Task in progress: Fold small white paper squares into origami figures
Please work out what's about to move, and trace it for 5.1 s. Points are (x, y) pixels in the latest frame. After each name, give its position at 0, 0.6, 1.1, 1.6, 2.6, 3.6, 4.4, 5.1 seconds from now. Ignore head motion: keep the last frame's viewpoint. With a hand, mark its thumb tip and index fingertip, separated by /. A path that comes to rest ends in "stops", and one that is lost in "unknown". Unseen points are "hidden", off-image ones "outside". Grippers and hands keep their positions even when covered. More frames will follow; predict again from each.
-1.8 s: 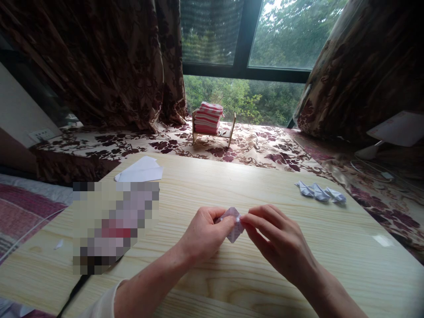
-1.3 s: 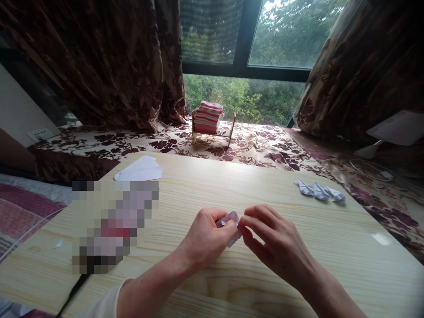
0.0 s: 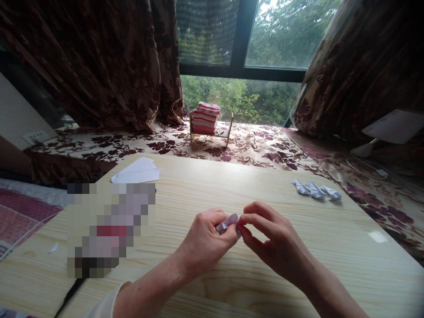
small folded white origami paper: (230, 225) (232, 226) (234, 227) (234, 224) (229, 221) (226, 223) (226, 222) (225, 216)
left hand: (238, 224)/(228, 241) (239, 223)/(238, 242) (238, 226)/(241, 241) (238, 222)/(235, 235) (234, 218)/(234, 231) (231, 228)/(234, 236) (231, 225)/(230, 233) (231, 214)/(226, 228)
right hand: (245, 226)/(238, 228) (245, 224)/(246, 230) (243, 223)/(245, 232) (243, 218)/(244, 233) (245, 220)/(242, 217) (243, 228)/(233, 229) (244, 231)/(229, 229) (242, 214)/(235, 219)

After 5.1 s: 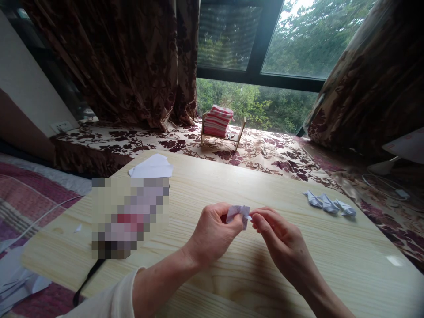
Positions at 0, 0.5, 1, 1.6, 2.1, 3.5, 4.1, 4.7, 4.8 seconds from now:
small folded white origami paper: (238, 216) (241, 218) (242, 220) (248, 230) (243, 218) (242, 216) (244, 217) (245, 222) (245, 220)
left hand: (245, 215)/(239, 228) (247, 217)/(245, 229) (249, 224)/(244, 234) (253, 228)/(253, 239) (249, 216)/(251, 227) (251, 214)/(249, 216) (248, 210)/(249, 217) (253, 214)/(253, 221) (250, 210)/(250, 221)
right hand: (256, 216)/(248, 221) (251, 218)/(250, 225) (249, 220)/(250, 231) (252, 219)/(250, 228) (258, 209)/(255, 226) (254, 214)/(251, 225) (249, 219)/(247, 232) (249, 220)/(253, 238) (250, 218)/(251, 235)

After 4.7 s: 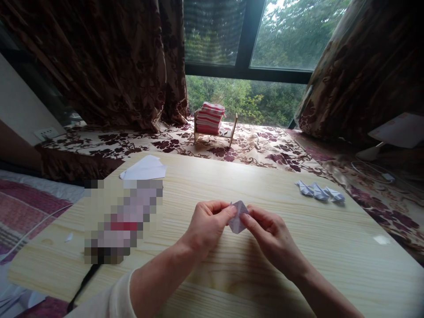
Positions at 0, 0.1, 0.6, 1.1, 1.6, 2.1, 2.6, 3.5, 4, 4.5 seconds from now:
small folded white origami paper: (237, 217) (237, 216) (239, 212) (245, 226) (244, 216) (237, 208) (241, 213) (236, 212) stops
left hand: (244, 209)/(245, 216) (241, 205)/(242, 216) (239, 210)/(234, 226) (246, 221)/(242, 235) (244, 214)/(246, 230) (241, 208)/(237, 223) (236, 202)/(241, 212) (241, 213)/(241, 223) (236, 213)/(239, 223) (234, 214)/(236, 224)
right hand: (241, 216)/(246, 233) (242, 214)/(244, 230) (256, 202)/(251, 224) (242, 216)/(243, 225) (246, 206)/(243, 214) (242, 212)/(245, 226) (251, 204)/(247, 213) (253, 207)/(251, 199) (252, 218)/(242, 211) (252, 219)/(242, 210)

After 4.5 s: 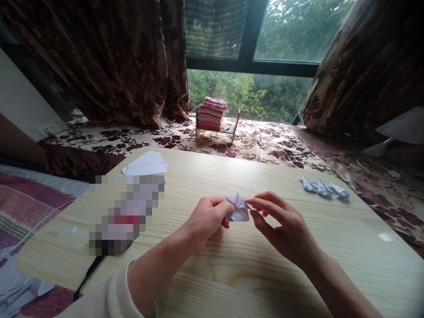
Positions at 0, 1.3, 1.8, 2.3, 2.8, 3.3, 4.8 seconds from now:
left hand: (235, 208)/(238, 217) (240, 205)/(240, 217) (243, 209)/(247, 221) (243, 212)/(243, 223) stops
right hand: (254, 213)/(245, 204) (254, 210)/(247, 207) (251, 209)/(250, 213) (248, 210)/(249, 214) (248, 218)/(240, 211) (250, 218)/(241, 216) (252, 209)/(251, 201)

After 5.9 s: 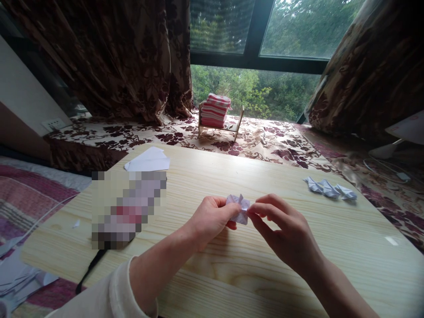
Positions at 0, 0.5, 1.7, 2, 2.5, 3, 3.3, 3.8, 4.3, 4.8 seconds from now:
left hand: (245, 207)/(249, 216) (245, 196)/(248, 209) (251, 207)/(252, 211) (252, 206)/(253, 211) (248, 203)/(251, 207) (247, 203)/(252, 208) (246, 208)/(253, 213) (247, 205)/(254, 214) (249, 212)/(250, 223) (250, 207)/(253, 214)

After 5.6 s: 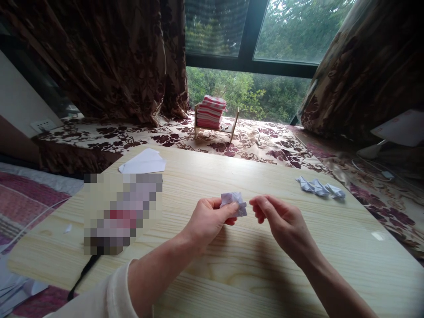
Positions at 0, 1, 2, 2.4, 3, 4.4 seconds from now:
small folded white origami paper: (234, 204) (243, 217) (238, 212) (235, 210) stops
left hand: (244, 204)/(246, 209) (249, 209)/(252, 221) (245, 205)/(247, 215) (244, 204)/(245, 216) (243, 207)/(245, 220) (243, 202)/(243, 216)
right hand: (256, 197)/(249, 208) (251, 201)/(249, 215) (251, 212)/(247, 211) stops

